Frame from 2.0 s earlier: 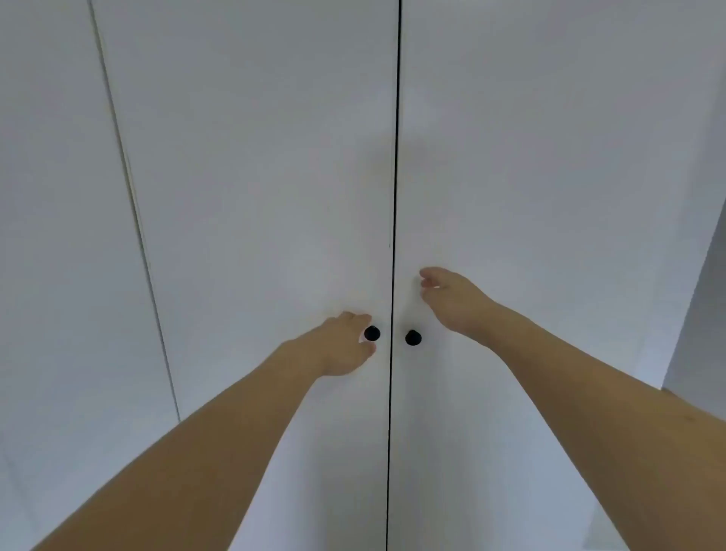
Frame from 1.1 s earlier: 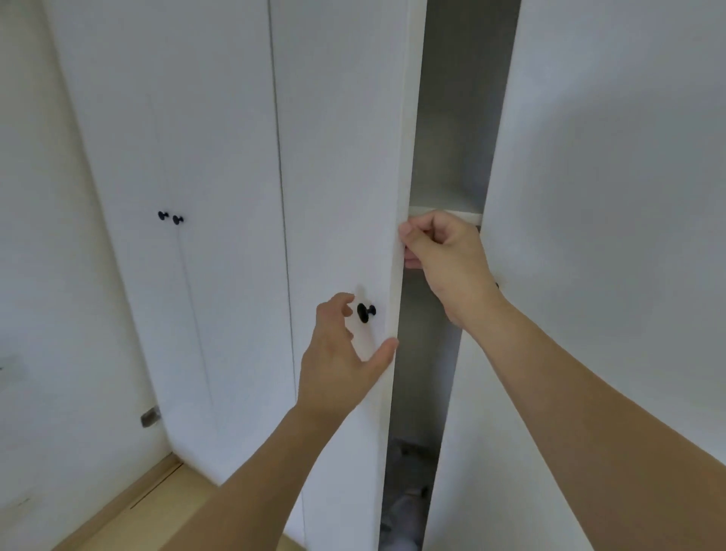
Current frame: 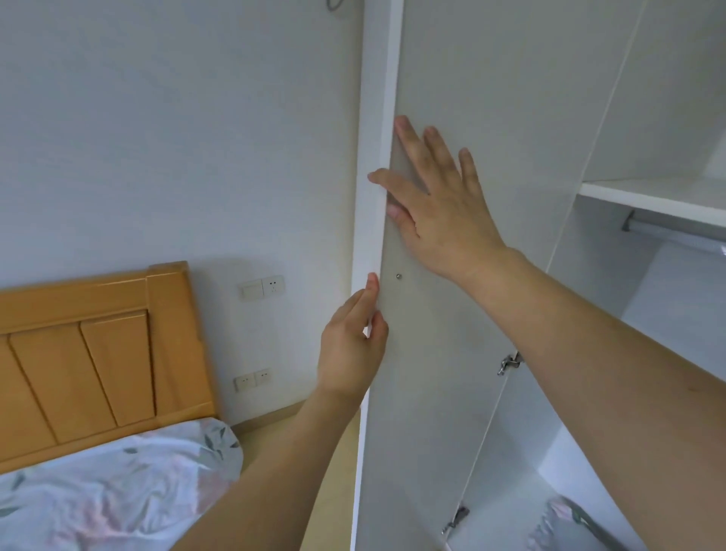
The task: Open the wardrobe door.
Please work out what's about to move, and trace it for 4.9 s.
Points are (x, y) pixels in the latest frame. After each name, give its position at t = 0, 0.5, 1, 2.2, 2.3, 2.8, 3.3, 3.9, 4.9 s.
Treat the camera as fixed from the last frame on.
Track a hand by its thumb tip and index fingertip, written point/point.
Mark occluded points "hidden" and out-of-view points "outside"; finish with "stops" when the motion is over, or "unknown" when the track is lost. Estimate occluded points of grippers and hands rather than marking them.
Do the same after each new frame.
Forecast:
white wardrobe door with black knob: (465, 290) (457, 286) (515, 295) stops
left hand: (374, 313)/(374, 269) (360, 302)/(355, 267) (569, 318)/(541, 271) outside outside outside unknown
right hand: (398, 202)/(379, 177) (387, 196)/(364, 160) outside outside outside unknown

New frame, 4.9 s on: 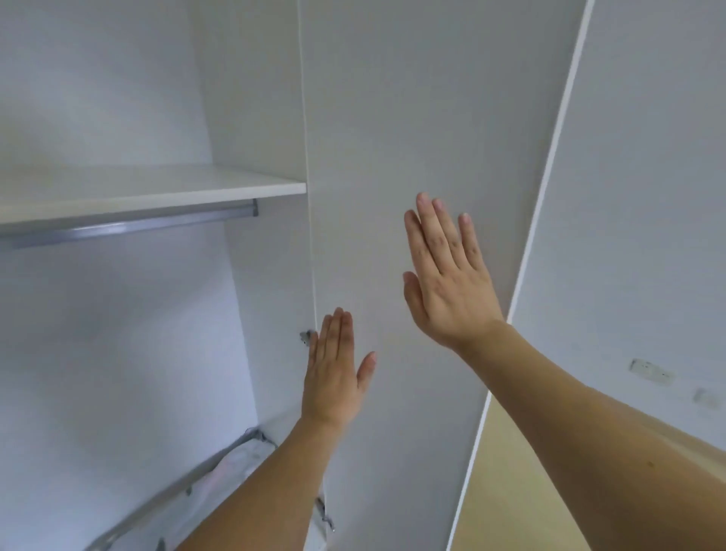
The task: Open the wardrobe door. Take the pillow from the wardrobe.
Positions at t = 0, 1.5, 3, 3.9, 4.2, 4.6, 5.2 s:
floral pillow: (210, 500) (210, 500) (214, 525) outside outside outside outside
left hand: (373, 350)/(346, 316) outside outside outside outside outside outside
right hand: (413, 267)/(417, 209) (247, 549)/(230, 530) (240, 536)/(233, 519) outside outside outside outside

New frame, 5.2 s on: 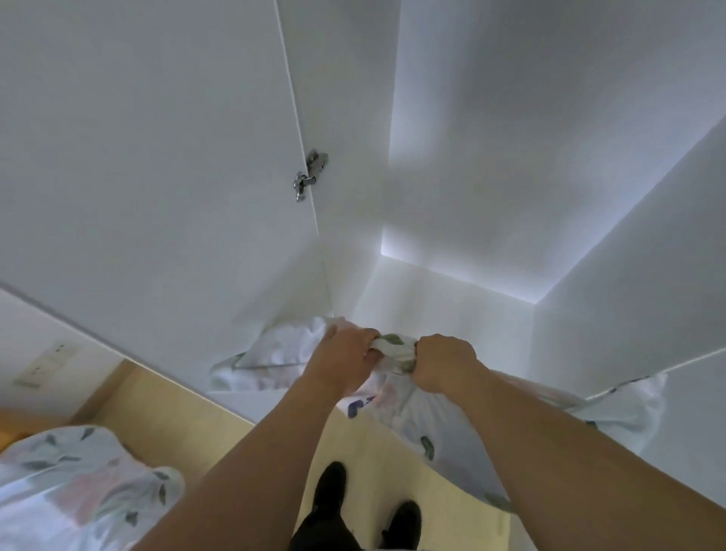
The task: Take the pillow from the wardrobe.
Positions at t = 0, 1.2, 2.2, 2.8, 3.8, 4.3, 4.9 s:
white wardrobe door with black knob: (153, 182) (192, 194) (394, 118) (392, 91) (417, 142) stops
white wardrobe door with black knob: (686, 437) (686, 437) (686, 437) (686, 437) (686, 437) (686, 437) outside
floral pillow: (420, 403) (398, 460) (559, 482) (550, 434) (536, 539) outside outside
left hand: (375, 345)/(378, 345) (233, 391)/(235, 416) (465, 340)/(485, 281) (466, 289)/(502, 244) (556, 382)/(588, 344) outside outside
right hand: (426, 364)/(423, 364) (407, 413)/(407, 411) (580, 443)/(577, 443) (572, 408)/(570, 409) (587, 527)/(584, 529) outside outside

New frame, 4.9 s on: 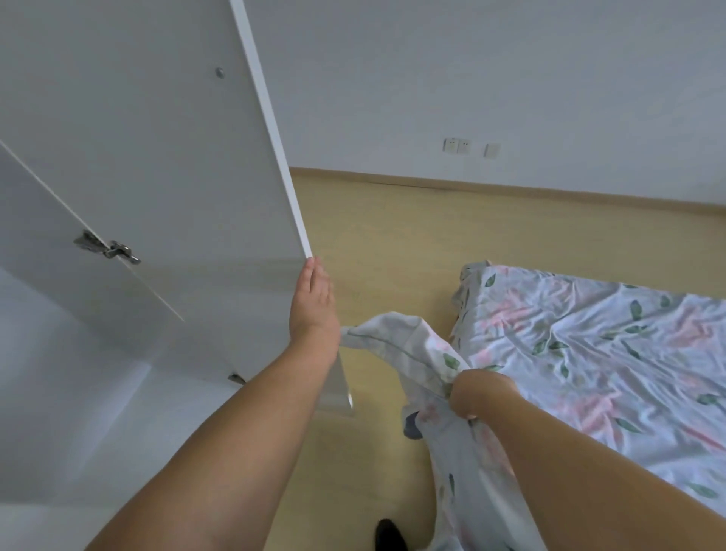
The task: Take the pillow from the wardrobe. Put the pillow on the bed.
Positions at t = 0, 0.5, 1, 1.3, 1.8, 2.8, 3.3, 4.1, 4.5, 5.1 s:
white wardrobe door with black knob: (187, 193) (172, 233) outside outside outside outside outside outside outside hidden
floral pillow: (465, 437) (428, 427) (336, 450) (273, 476) (212, 469) (191, 470) (196, 470) (163, 495) outside outside
left hand: (313, 317)/(322, 270) (279, 346)/(278, 338) (156, 440)/(137, 410) (41, 467)/(21, 432) outside outside outside (98, 545)/(67, 499) outside unknown
right hand: (461, 406)/(467, 396) (432, 395)/(432, 393) (339, 415)/(340, 412) (274, 439)/(283, 433) (196, 431)/(205, 435) (179, 425)/(187, 430) (180, 430)/(192, 432) (144, 457)/(149, 456) (103, 548)/(115, 541) outside

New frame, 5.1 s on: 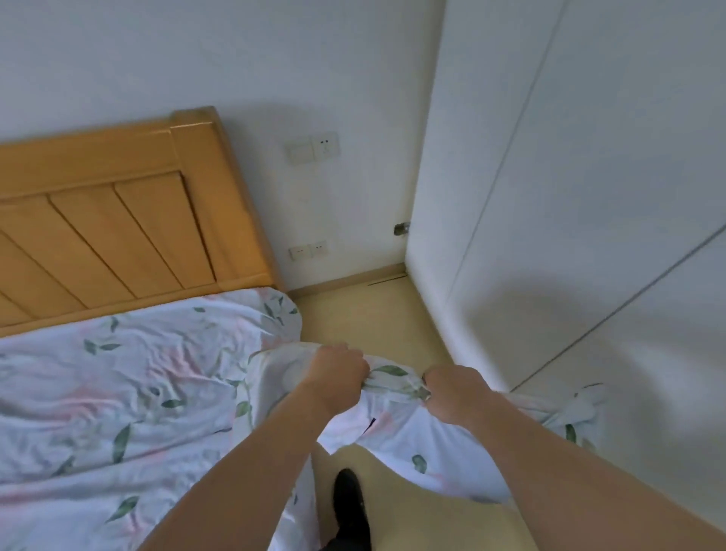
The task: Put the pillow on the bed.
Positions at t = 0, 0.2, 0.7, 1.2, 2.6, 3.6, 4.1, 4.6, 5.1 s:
floral pillow: (408, 426) (349, 374) (253, 316) (161, 306) (137, 340) (151, 380) (131, 367) stops
left hand: (352, 369)/(355, 374) (293, 334)/(299, 341) (183, 299)/(198, 302) (95, 296)/(108, 301) (52, 381)/(54, 379) (111, 391)/(92, 392) (134, 319)/(117, 317) (244, 223)/(237, 209) (377, 142)/(373, 119)
right hand: (430, 393)/(431, 395) (367, 343)/(368, 346) (260, 292)/(265, 294) (170, 282)/(175, 285) (122, 386)/(144, 370) (152, 363)/(149, 345) (187, 297)/(193, 280) (288, 221)/(296, 205) (414, 156)/(423, 142)

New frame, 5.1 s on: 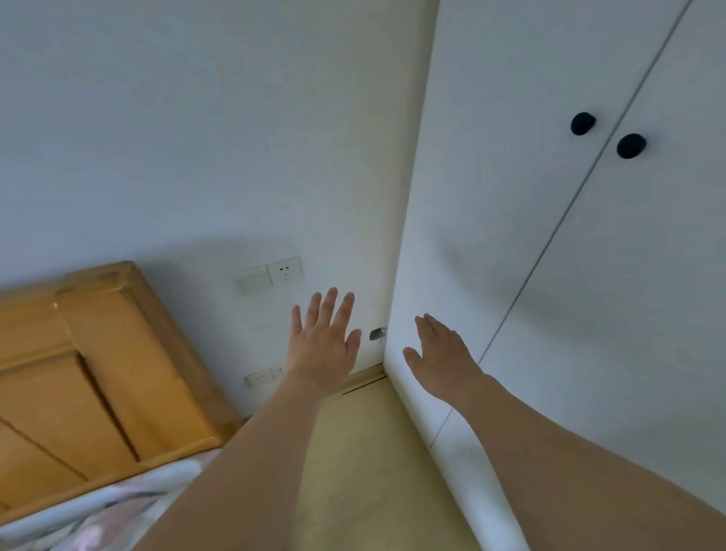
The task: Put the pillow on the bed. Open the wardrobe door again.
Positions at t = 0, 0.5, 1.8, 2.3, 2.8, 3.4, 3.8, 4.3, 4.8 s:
white wardrobe door with black knob: (493, 193) (493, 193) (524, 83) (475, 115) (418, 116) (360, 119) (337, 114) (329, 105) (328, 114)
left hand: (357, 327)/(348, 291) (465, 214)/(472, 193) (551, 127)/(588, 119) (533, 112)/(496, 104) (429, 104)/(412, 32) (318, 87)/(300, 43) (263, 78)/(244, 34) (235, 62)/(216, 21) (259, 81)/(236, 46)
right hand: (409, 344)/(417, 315) (493, 249)/(499, 253) (564, 230)/(550, 229) (480, 208)/(481, 223) (401, 205)/(428, 138) (335, 173)/(363, 115) (318, 162)/(325, 106) (309, 151)/(306, 100) (349, 130)/(346, 89)

